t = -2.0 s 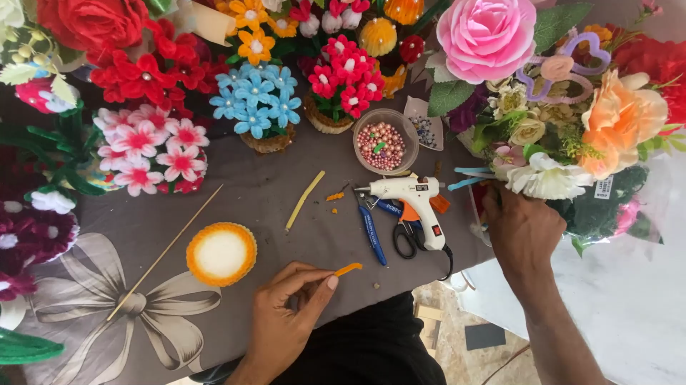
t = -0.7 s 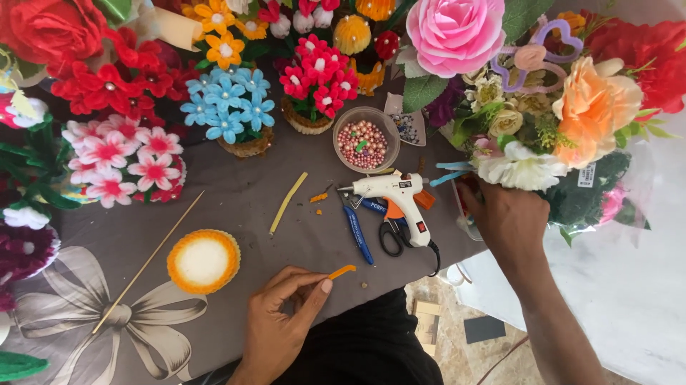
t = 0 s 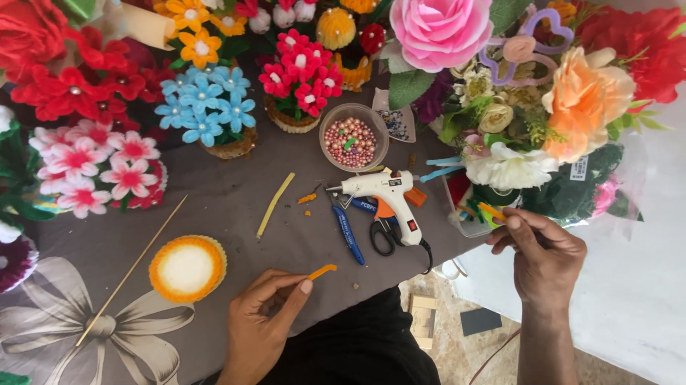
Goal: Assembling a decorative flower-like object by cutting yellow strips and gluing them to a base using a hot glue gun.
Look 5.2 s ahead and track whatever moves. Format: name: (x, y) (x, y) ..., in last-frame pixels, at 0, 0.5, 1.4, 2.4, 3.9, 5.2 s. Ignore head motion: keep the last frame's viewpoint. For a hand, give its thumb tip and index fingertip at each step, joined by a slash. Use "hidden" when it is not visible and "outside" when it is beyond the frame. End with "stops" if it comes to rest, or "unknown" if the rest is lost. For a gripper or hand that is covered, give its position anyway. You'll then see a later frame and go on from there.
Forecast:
orange-yellow pipe cleaner strip: (320, 272) (321, 263) (285, 250) (284, 202) (297, 260) (294, 227)
orange-yellow pipe cleaner strip: (492, 212) (411, 235) (309, 278) stops
left hand: (307, 286)/(314, 283) (309, 276)/(313, 276) (278, 259)/(285, 255) (266, 217)/(272, 209) (293, 270)/(302, 270) (286, 242)/(294, 234)
right hand: (512, 221)/(510, 210) (430, 247)/(432, 237) (299, 255)/(300, 240) (306, 207)/(301, 205) (312, 263)/(303, 251) (307, 226)/(308, 229)

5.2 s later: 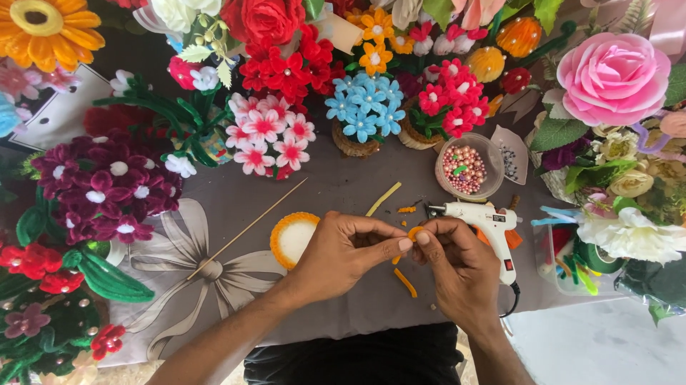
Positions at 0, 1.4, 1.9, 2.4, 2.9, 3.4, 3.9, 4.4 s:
orange-yellow pipe cleaner strip: (413, 233) (409, 245) (405, 237) (403, 231) (394, 221) (387, 206) (387, 214) (387, 213)
left hand: (410, 244)/(413, 240) (412, 253)/(407, 262) (400, 246)/(400, 254) (394, 240)/(392, 242) (393, 222)/(393, 228) (376, 213)/(378, 216) (382, 216)/(380, 222) (381, 215)/(381, 219)
right hand: (423, 236)/(419, 239) (423, 252)/(413, 251) (415, 240)/(408, 234) (412, 234)/(405, 223) (404, 223)/(395, 212) (396, 211)/(383, 203) (395, 216)/(384, 210) (394, 211)/(392, 218)

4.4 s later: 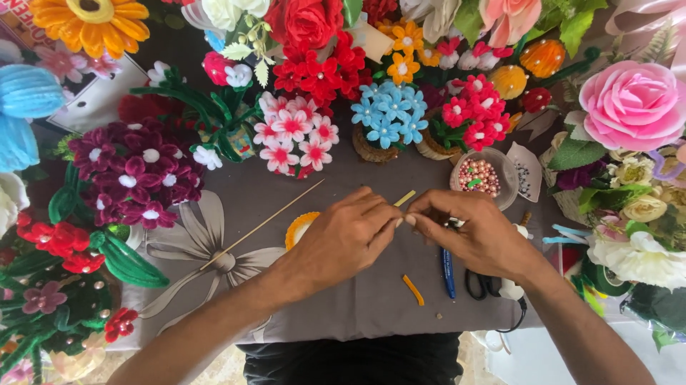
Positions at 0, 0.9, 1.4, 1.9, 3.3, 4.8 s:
orange-yellow pipe cleaner strip: (404, 218) (413, 222) (414, 236) (413, 249) (407, 224) (405, 239)
blue-handled wire cutters: (447, 265) (447, 265) (447, 265) (447, 265) (473, 251) (420, 277)
left hand: (399, 219)/(398, 223) (401, 230)/(405, 235) (405, 248)/(406, 253) (420, 255)/(413, 255) (399, 218)/(407, 218) (393, 243)/(403, 247)
right hand: (411, 216)/(408, 223) (425, 232)/(416, 205) (425, 238)/(413, 230) (441, 297)/(467, 278) (488, 284)/(473, 285) (410, 298)/(407, 267)

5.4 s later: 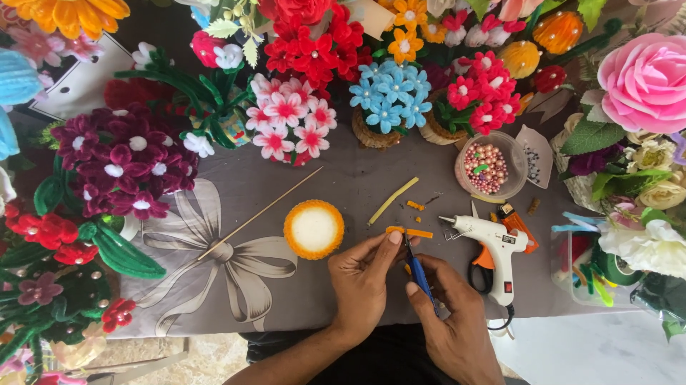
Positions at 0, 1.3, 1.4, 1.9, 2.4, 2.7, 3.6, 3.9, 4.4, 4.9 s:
orange-yellow pipe cleaner strip: (405, 232) (409, 234) (408, 234) (410, 234) (410, 227) (415, 225) (423, 213) (421, 212) (414, 224) (440, 216)
blue-handled wire cutters: (417, 271) (421, 280) (422, 280) (424, 280) (422, 278) (425, 275) (411, 274) (394, 286) (389, 268) (389, 268)
left hand: (396, 235)/(406, 231) (408, 234)/(423, 237) (408, 235)/(423, 238) (408, 235)/(422, 238) (406, 226)/(421, 229) (410, 227)/(425, 230) (417, 221)/(430, 217) (416, 222)/(426, 214) (409, 229)/(420, 240) (432, 218)/(440, 227)
right hand: (411, 285)/(405, 262) (409, 283)/(403, 265) (409, 284)/(402, 266) (410, 284)/(404, 268) (409, 279)/(403, 264) (413, 278)/(407, 265) (398, 283)/(420, 252) (381, 279)/(404, 245) (389, 265)/(402, 237) (449, 222)/(445, 220)

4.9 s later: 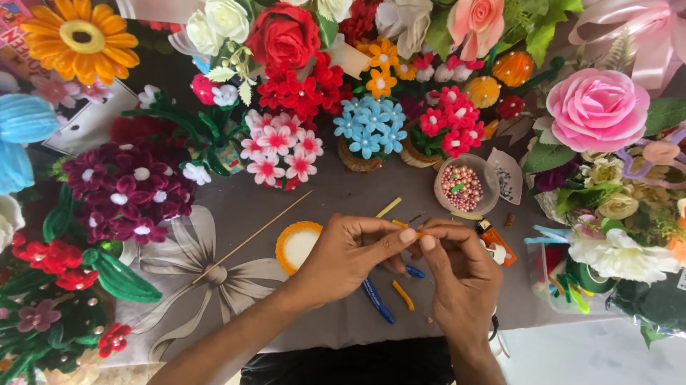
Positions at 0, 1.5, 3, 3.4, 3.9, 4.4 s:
orange-yellow pipe cleaner strip: (419, 233) (413, 223) (404, 228) stops
left hand: (411, 234)/(420, 243) (406, 231)/(411, 227) (402, 233)/(408, 231) (402, 234)/(409, 232) (401, 229)/(407, 228) (397, 229)/(408, 233)
right hand: (427, 239)/(425, 237) (418, 226)/(428, 214) (415, 233)/(413, 229) (418, 234)/(417, 229) (413, 231)/(411, 224) (407, 228)/(408, 226)

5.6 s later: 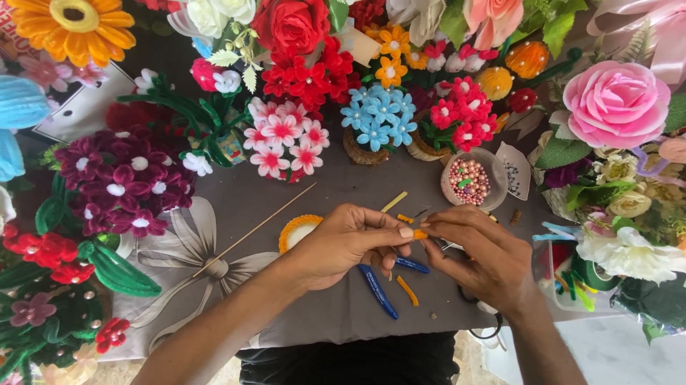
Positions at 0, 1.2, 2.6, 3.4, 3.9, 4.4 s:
orange-yellow pipe cleaner strip: (419, 233) (421, 233) hidden (418, 226) (415, 226) (412, 220)
left hand: (410, 235)/(412, 240) (411, 233)/(423, 228) (408, 229)/(413, 221) (413, 232)/(413, 231) (412, 231)/(410, 231) (409, 228)/(404, 238)

